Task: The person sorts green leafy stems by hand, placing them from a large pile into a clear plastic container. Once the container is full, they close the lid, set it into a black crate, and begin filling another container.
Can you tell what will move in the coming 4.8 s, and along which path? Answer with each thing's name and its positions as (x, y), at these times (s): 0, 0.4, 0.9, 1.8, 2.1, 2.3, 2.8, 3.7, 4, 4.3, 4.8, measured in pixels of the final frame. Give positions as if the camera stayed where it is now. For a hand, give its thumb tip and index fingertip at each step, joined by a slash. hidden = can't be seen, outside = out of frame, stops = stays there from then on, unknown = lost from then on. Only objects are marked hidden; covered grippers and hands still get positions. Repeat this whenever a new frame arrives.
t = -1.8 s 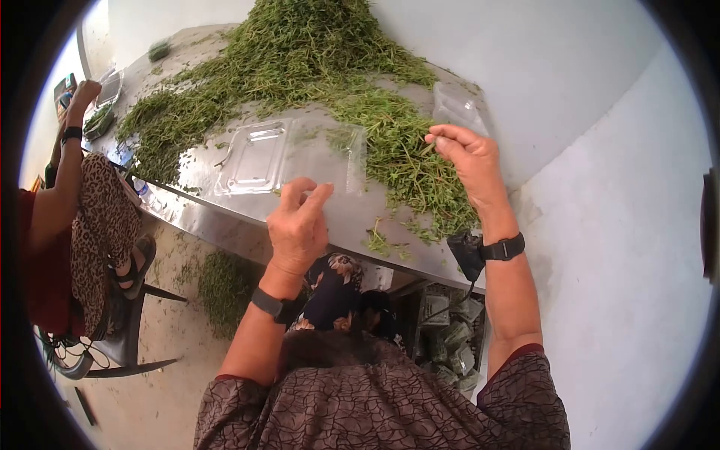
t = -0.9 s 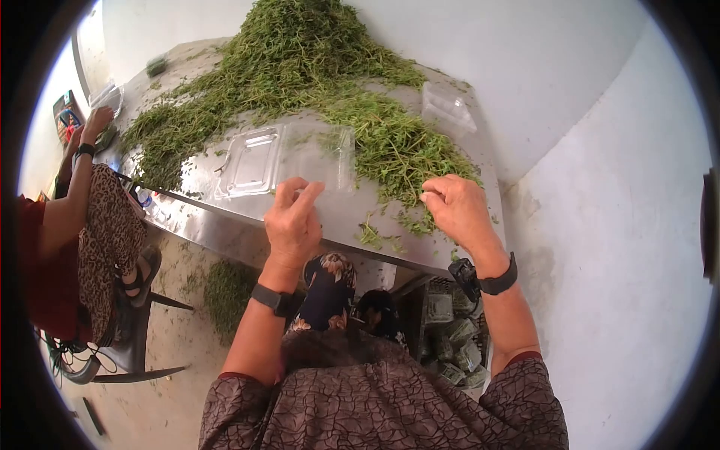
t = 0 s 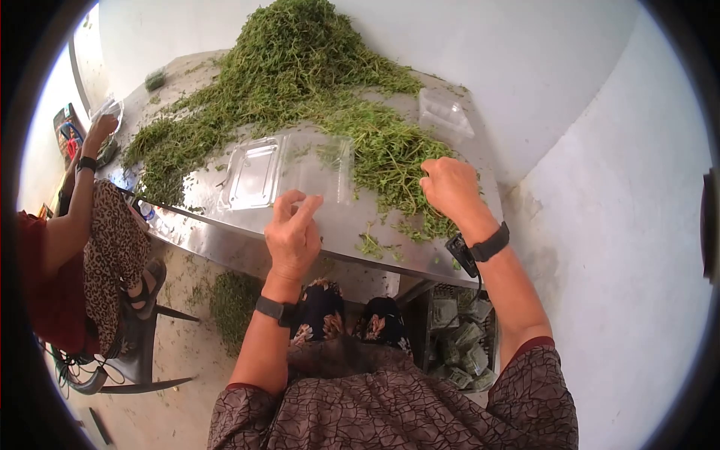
clear plastic clamshell container: (287, 172) (287, 172) (287, 172) (285, 171) (276, 167) (286, 160) (291, 154) (289, 158) (291, 156) (289, 157) (287, 162)
left hand: (303, 213)/(319, 198) (300, 216)/(318, 198) (301, 216)/(318, 200) (294, 214)/(310, 194) (285, 206)/(305, 191) (290, 203)/(310, 182) (293, 198)/(312, 177) (285, 207)/(303, 182) (279, 202)/(297, 180) (277, 204)/(296, 180) (287, 209)/(308, 184)
right hand: (424, 181)/(429, 177) (422, 182)/(427, 186) (440, 137)/(437, 145) (382, 137)/(376, 127) (367, 142)/(365, 137) (374, 144)/(374, 145) (380, 115)/(380, 113) (406, 172)/(407, 160) (405, 164)/(406, 153) (403, 178)/(402, 169) (411, 149)/(412, 144)

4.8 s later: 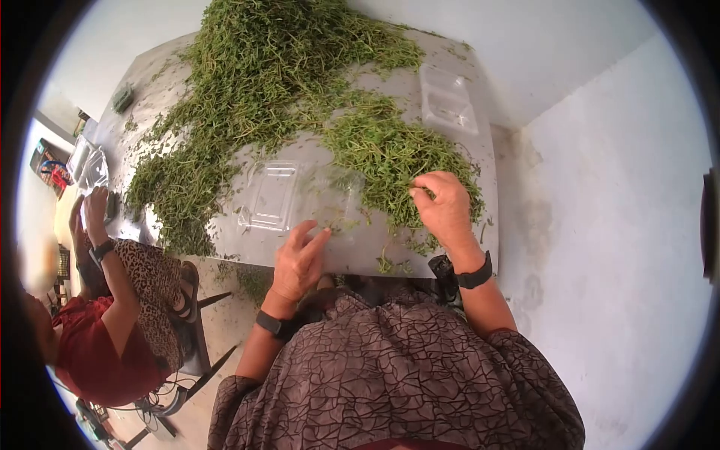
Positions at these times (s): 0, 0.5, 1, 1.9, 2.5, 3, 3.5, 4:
clear plastic clamshell container: (300, 200) (301, 205) (301, 210) (306, 208) (308, 210) (303, 211) (307, 212) (314, 209)
green leafy sprig: hidden hidden hidden (431, 142) (359, 179) (336, 217) hidden hidden
left hand: (313, 251)/(328, 232) (316, 258)/(327, 241) (313, 262)/(323, 246) (311, 258)/(325, 245) (314, 262)/(329, 245) (316, 266)/(326, 246) (355, 259)/(351, 236) (356, 254)/(347, 243)
right hand: (417, 190)/(418, 184) (403, 178)/(403, 166) (399, 165)/(398, 160) (441, 143)/(442, 145) (389, 173)/(384, 177) (403, 191)/(407, 192) (418, 207)/(421, 208) (447, 193)/(444, 190)

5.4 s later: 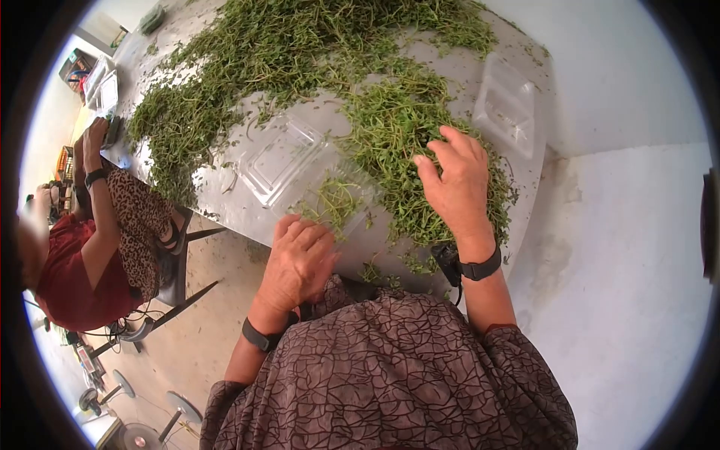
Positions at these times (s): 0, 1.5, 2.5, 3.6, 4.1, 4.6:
left hand: (330, 258)/(332, 240) (333, 260)/(328, 233) (334, 254)/(329, 236) (332, 258)/(326, 239) (340, 247)/(329, 216) (329, 247)/(321, 220)
right hand: (423, 159)/(433, 149) (368, 214)/(364, 205) (456, 179)/(450, 174) (357, 204)/(354, 192) (439, 200)/(436, 187) (445, 199)/(440, 192)

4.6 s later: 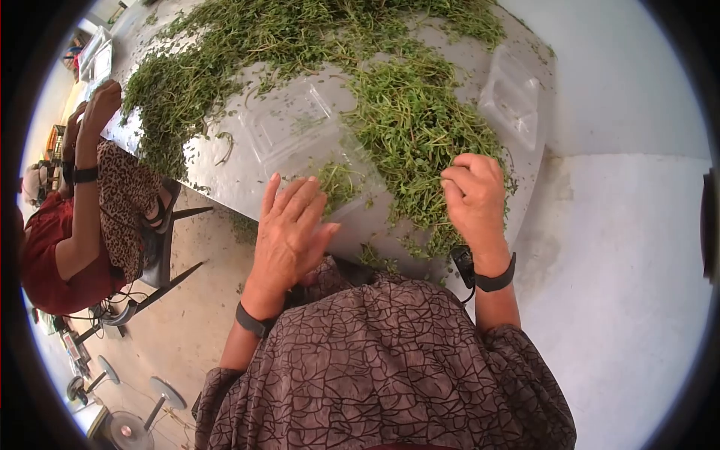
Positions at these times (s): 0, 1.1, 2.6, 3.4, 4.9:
clear plastic clamshell container: (309, 150) (309, 155) (303, 164) (307, 158) (299, 147)
left hand: (328, 225)/(321, 196) (327, 234)/(326, 204) (293, 241)/(292, 215) (319, 240)/(323, 194) (298, 230)/(305, 189)
right hand: (450, 182)/(446, 175) (465, 186)/(466, 176) (393, 203)/(389, 192) (403, 213)/(400, 201) (380, 199)/(381, 192)

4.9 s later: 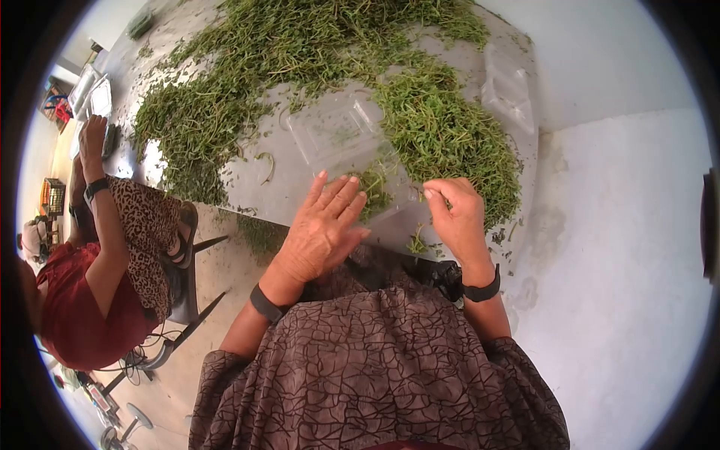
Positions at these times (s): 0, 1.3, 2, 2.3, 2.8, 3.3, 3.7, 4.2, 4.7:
green leafy sprig: hidden hidden (461, 144) (469, 147) (432, 171) (372, 189) hidden hidden hidden
left hand: (358, 233)/(362, 195) (357, 219)/(362, 196) (350, 220)/(357, 200) (350, 221)/(358, 201) (337, 224)/(347, 203) (326, 224)/(334, 202) (357, 228)/(358, 198) (365, 228)/(360, 202) (362, 230)/(359, 206)
right hand: (429, 193)/(428, 187) (474, 148)/(472, 139) (472, 156)/(475, 152) (474, 158)/(477, 155) (448, 180)/(449, 176) (389, 201)/(390, 190) (376, 208)/(376, 193) (427, 155)/(429, 145) (436, 139)/(441, 136)

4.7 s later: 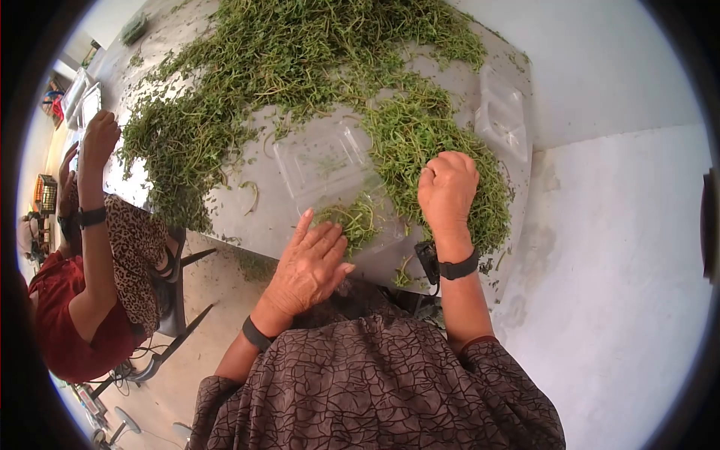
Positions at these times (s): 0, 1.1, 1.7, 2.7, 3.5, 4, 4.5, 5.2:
clear plastic clamshell container: (335, 188) (336, 193) (335, 196) (334, 192) (334, 191) (342, 185) (326, 180) (321, 186)
green leafy sprig: hidden (419, 201) (373, 209) (357, 216) (354, 212) hidden hidden hidden
left hand: (346, 266)/(343, 241) (311, 263)/(317, 244) (307, 261)/(315, 243) (312, 261)/(319, 242) (321, 268)/(322, 243) (344, 270)/(347, 243) (338, 257)/(337, 233) (313, 256)/(319, 238)
right hand: (425, 170)/(430, 167) (431, 200)/(431, 191) (392, 220)/(389, 211) (376, 229)/(371, 219) (370, 227)/(368, 214) (378, 230)/(374, 222) (459, 220)/(462, 219) (459, 224)/(463, 224)

